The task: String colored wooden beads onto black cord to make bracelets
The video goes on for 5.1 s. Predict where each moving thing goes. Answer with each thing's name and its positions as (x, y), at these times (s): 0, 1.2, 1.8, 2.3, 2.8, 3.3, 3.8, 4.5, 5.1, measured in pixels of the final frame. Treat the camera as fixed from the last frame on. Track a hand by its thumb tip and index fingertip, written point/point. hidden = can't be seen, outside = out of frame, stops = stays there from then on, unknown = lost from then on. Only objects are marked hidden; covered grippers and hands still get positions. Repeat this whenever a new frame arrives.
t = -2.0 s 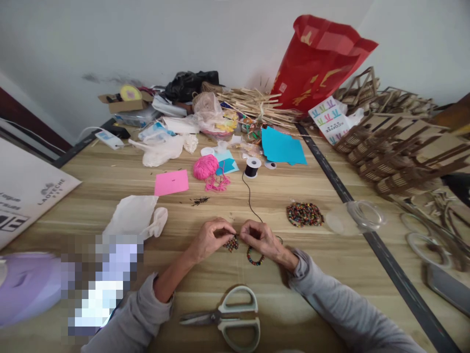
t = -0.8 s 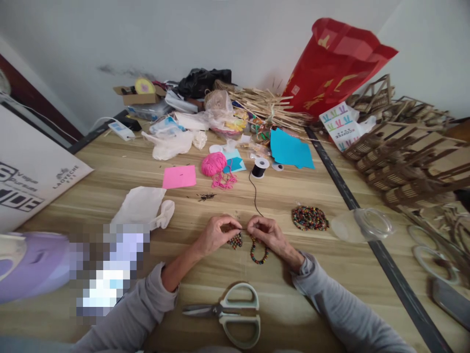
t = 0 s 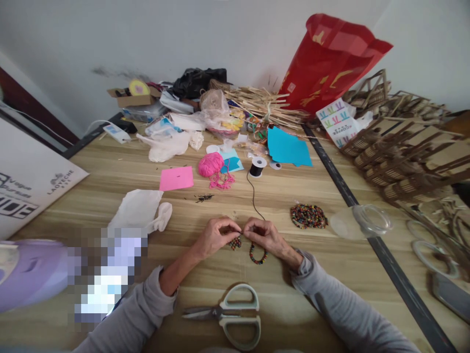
left hand: (239, 234)/(241, 234) (239, 234)/(239, 235) (239, 232)/(241, 233) (239, 233)/(242, 233) (241, 235)/(243, 233) (240, 233)/(240, 235) (247, 229)/(246, 232) (255, 226)/(253, 231) (259, 227)/(256, 230)
right hand: (245, 233)/(245, 236) (243, 234)/(246, 237) (243, 233)/(243, 235) (244, 232)/(245, 236) (243, 234)/(244, 235) (244, 233)/(246, 234) (263, 222)/(264, 222) (276, 236)/(277, 241) (265, 257)/(263, 262)

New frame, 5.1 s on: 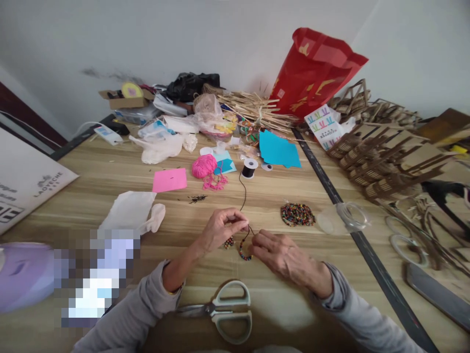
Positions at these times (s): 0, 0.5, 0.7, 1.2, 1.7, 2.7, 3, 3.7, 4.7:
black cord strung with colored beads: (246, 258) (245, 254) (245, 252) (246, 249) (249, 240) (240, 256) (240, 257) (245, 248) (245, 245)
left hand: (249, 224)/(247, 227) (250, 224)/(249, 227) (250, 224)/(248, 227) (248, 223)/(248, 225) (257, 243)/(256, 241) (254, 244)/(249, 252) (255, 245)/(249, 253) (250, 249)/(249, 246) (237, 250)/(245, 249)
right hand: (255, 252)/(253, 258) (257, 241)/(252, 244) (256, 240)/(253, 243) (257, 239)/(253, 243) (259, 235)/(257, 237) (256, 238)/(254, 241) (255, 244)/(248, 241) (252, 246)/(251, 250) (254, 243)/(257, 249)

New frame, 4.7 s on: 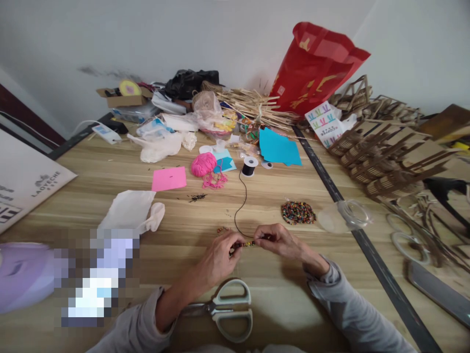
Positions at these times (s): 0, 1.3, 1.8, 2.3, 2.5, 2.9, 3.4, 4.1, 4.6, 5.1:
black cord strung with colored beads: (245, 244) (246, 256) (241, 262) (241, 262) (241, 262) (244, 258) stops
left hand: (237, 248)/(245, 248) (227, 279)/(226, 291) unknown
right hand: (254, 242)/(258, 248) (254, 246)/(255, 253) (255, 245)/(254, 250) (255, 244)/(254, 249) (256, 245)/(254, 249) (252, 242)/(249, 245) (252, 242)/(249, 245) (253, 244)/(250, 245) (254, 237)/(252, 235) (251, 235)/(251, 237)

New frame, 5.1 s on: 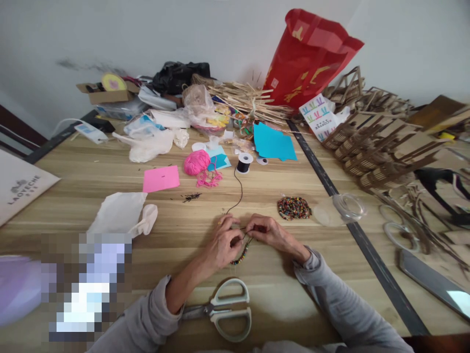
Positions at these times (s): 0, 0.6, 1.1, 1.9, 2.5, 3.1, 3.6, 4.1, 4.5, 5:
left hand: (240, 240)/(243, 244) (242, 239)/(243, 244) (239, 238)/(243, 240) (237, 239)/(243, 232) (217, 226)/(222, 227) (213, 230)/(222, 230) (213, 231)/(221, 231) (214, 231)/(216, 235) (219, 228)/(220, 229) (230, 231)/(230, 231)
right hand: (247, 234)/(248, 235) (244, 239)/(249, 245) (241, 229)/(242, 232) (242, 224)/(243, 225) (238, 231)/(239, 234) stops

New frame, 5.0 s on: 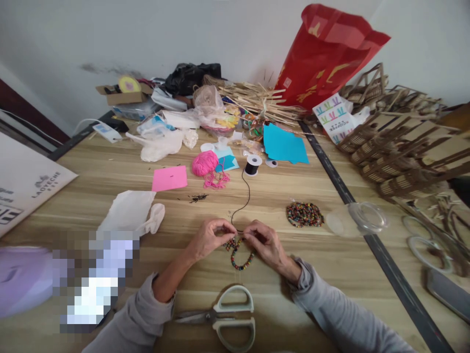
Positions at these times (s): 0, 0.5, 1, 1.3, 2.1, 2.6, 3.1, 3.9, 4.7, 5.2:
left hand: (236, 236)/(236, 235) (237, 238)/(238, 237) (238, 238)/(239, 238) (237, 239)/(240, 239) (239, 240)/(238, 240) (243, 238)/(242, 241) (245, 234)/(243, 239) (241, 232)/(246, 234) (228, 229)/(228, 231) (227, 232)/(228, 234)

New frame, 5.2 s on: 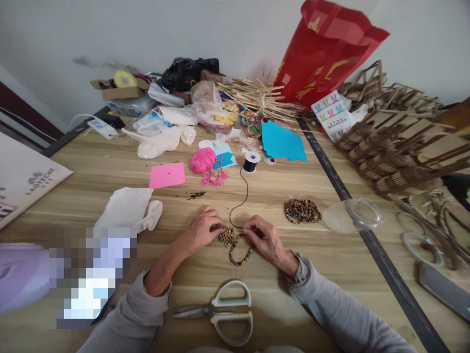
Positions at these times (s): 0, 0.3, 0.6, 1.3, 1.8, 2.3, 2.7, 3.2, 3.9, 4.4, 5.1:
left hand: (225, 229)/(226, 230) (225, 229)/(227, 231) (227, 226)/(227, 229) (235, 231)/(237, 232) stops

